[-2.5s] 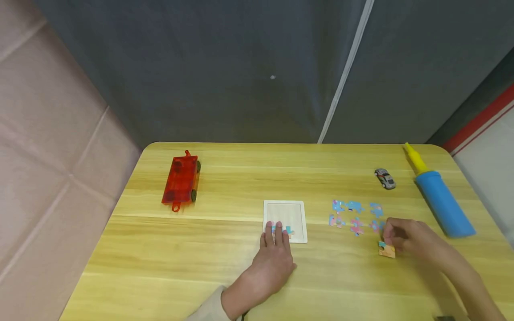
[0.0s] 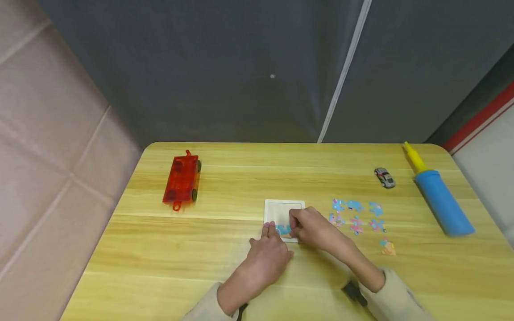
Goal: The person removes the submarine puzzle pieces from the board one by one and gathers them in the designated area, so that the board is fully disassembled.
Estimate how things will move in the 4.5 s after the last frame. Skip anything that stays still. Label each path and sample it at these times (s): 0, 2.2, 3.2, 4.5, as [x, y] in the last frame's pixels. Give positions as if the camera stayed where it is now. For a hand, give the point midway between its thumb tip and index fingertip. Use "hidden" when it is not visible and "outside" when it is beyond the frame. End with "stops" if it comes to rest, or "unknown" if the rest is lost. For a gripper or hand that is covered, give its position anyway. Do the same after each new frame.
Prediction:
teal and orange puzzle edge piece: [286, 232] hidden [357, 237] hidden
blue and orange puzzle corner piece: [277, 229] [277, 229] [274, 228] [298, 225]
left hand: [284, 245] [276, 248] [278, 246] [272, 237]

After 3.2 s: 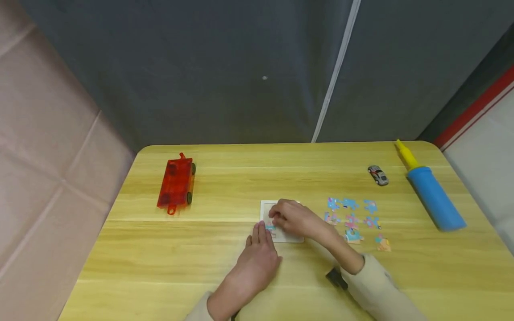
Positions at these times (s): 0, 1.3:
blue and orange puzzle corner piece: [270, 228] [294, 225]
left hand: [275, 247] [268, 238]
right hand: [272, 221] [292, 218]

